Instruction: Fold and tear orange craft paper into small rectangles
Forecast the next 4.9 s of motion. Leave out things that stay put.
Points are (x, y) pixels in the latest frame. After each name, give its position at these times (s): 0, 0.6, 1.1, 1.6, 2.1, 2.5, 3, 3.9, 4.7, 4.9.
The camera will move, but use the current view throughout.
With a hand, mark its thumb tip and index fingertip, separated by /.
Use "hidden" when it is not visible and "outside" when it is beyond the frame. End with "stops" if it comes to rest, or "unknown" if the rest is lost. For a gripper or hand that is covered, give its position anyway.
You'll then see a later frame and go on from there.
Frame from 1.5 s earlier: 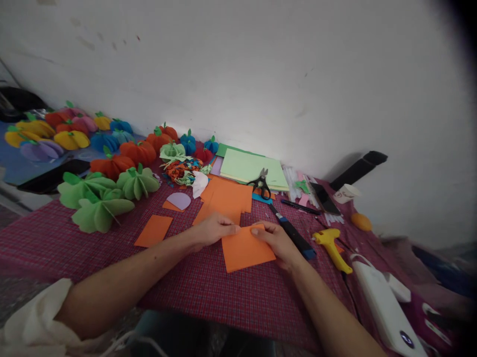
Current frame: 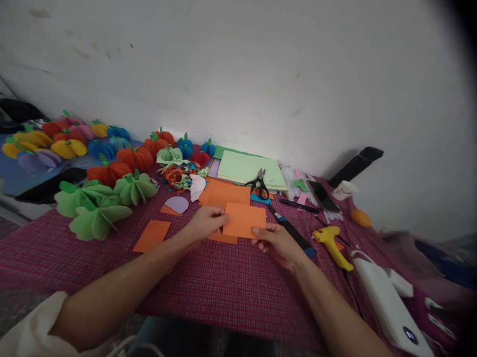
orange paper sheet: (244, 221) (238, 226) (236, 228) (242, 237) (251, 228) (239, 226) (242, 229) (242, 239) (256, 232) (256, 227)
left hand: (232, 216)/(223, 227) (234, 211)/(237, 215) (232, 212)/(236, 217) (239, 218)/(247, 223) (240, 228)/(237, 243) (229, 211)/(228, 219) (240, 231)/(235, 238) (239, 225)/(227, 237) (243, 236)/(229, 247) (238, 231)/(241, 229)
right hand: (255, 231)/(254, 234) (245, 233)/(244, 239) (247, 233)/(243, 229) (258, 224)/(253, 226) (265, 218)/(263, 221) (253, 231)/(252, 235) (251, 231)/(249, 233) (264, 220)/(263, 228) (274, 219)/(271, 219) (279, 220)/(278, 219)

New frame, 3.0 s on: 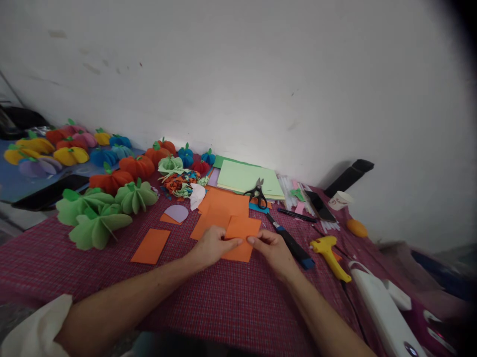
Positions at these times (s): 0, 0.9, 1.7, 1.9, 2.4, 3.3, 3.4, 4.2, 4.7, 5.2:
orange paper sheet: (241, 239) (242, 249) (255, 242) (256, 237) (254, 233) (251, 244) (251, 241) (242, 248) (235, 236) (234, 249)
left hand: (240, 240)/(234, 247) (239, 235)/(227, 247) (243, 245)/(229, 257) (239, 241)/(241, 239) (222, 238)/(232, 241) (254, 260)/(259, 232) (250, 251)/(258, 234) (246, 243)/(247, 245) (239, 231)/(241, 234) (230, 218)/(228, 208)
right hand: (251, 240)/(249, 243) (263, 230)/(263, 238) (273, 229)/(271, 229) (279, 230)/(277, 229) (284, 242)/(283, 245) (261, 242)/(258, 245) (259, 243)/(256, 245) (260, 233)/(256, 237) (249, 241)/(252, 253) (250, 254)/(254, 268)

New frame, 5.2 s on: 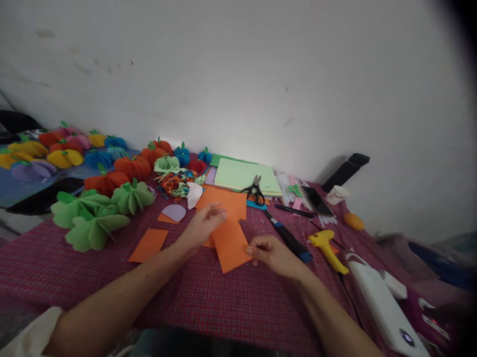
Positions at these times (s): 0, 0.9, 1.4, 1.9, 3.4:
orange paper sheet: (231, 245) (231, 292) (224, 271) (236, 275) (251, 265)
left hand: (226, 215)/(225, 206) (237, 267)/(235, 276) (231, 252)/(218, 253) (232, 251)/(217, 257) (252, 288)/(262, 271)
right hand: (247, 250)/(252, 263) (245, 273)/(254, 280) (266, 262)/(263, 269) (252, 259)/(253, 264) (260, 260)/(251, 244)

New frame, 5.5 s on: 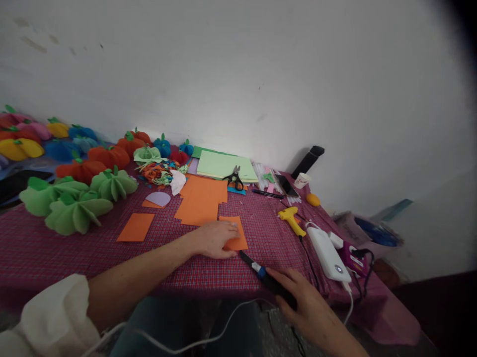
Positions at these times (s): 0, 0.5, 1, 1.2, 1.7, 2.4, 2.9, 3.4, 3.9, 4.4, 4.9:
black and blue utility knife: (268, 279) (271, 276) (269, 281) (268, 277) (263, 276) (259, 280) (259, 278) (263, 277) (254, 271) (257, 266) (262, 264)
right hand: (283, 297)/(268, 270) (284, 294)/(272, 267) (285, 301)/(270, 273) (284, 299)/(269, 271) (280, 296)/(264, 269) (276, 299)/(260, 272) (277, 299)/(261, 271) (282, 300)/(265, 271) (270, 294)/(257, 268) (269, 287)/(261, 264) (273, 285)/(265, 263)

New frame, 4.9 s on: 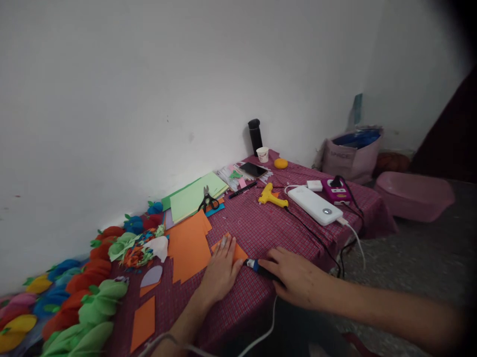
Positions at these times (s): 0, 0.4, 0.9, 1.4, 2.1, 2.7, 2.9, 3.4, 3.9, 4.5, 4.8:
black and blue utility knife: (261, 269) (262, 265) (258, 264) (259, 259) (255, 254) (252, 252) (252, 250) (252, 250) (250, 247) stops
right hand: (277, 282)/(260, 267) (279, 278)/(261, 262) (274, 274)/(257, 261) (274, 269)/(257, 256) (269, 264)/(254, 252) (264, 261)/(251, 249) (267, 258)/(253, 248) (266, 259)/(251, 248) (264, 257)/(250, 246) (259, 255)/(246, 244) (261, 255)/(247, 244)

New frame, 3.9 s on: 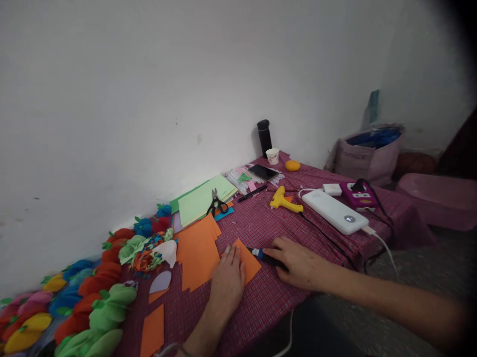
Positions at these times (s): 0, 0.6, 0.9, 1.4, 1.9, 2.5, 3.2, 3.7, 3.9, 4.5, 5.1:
orange paper sheet: (242, 262) (242, 262) (241, 262) (241, 262) (242, 263) (242, 264) (238, 265) (242, 263) (243, 263) (226, 249) (218, 247)
black and blue utility knife: (264, 256) (260, 255) (261, 255) (258, 254) (259, 253) (265, 245) (237, 224) (236, 224) (236, 224) (236, 224) hidden
left hand: (241, 264)/(240, 249) (241, 263)/(240, 248) (241, 264)/(240, 247) (241, 263)/(240, 246) (241, 264)/(240, 247) (241, 264)/(240, 248) (220, 256)/(222, 242) (227, 260)/(228, 249) (229, 262)/(227, 246) (219, 248)/(205, 233) (213, 247)/(221, 245)
right hand: (280, 268)/(263, 255) (274, 265)/(259, 252) (276, 265)/(260, 253) (269, 263)/(256, 252) (271, 261)/(257, 250) (277, 253)/(263, 240) (241, 246)/(231, 237) (239, 250)/(234, 245) (243, 253)/(234, 246) (226, 232)/(230, 229) (222, 239)/(223, 241)

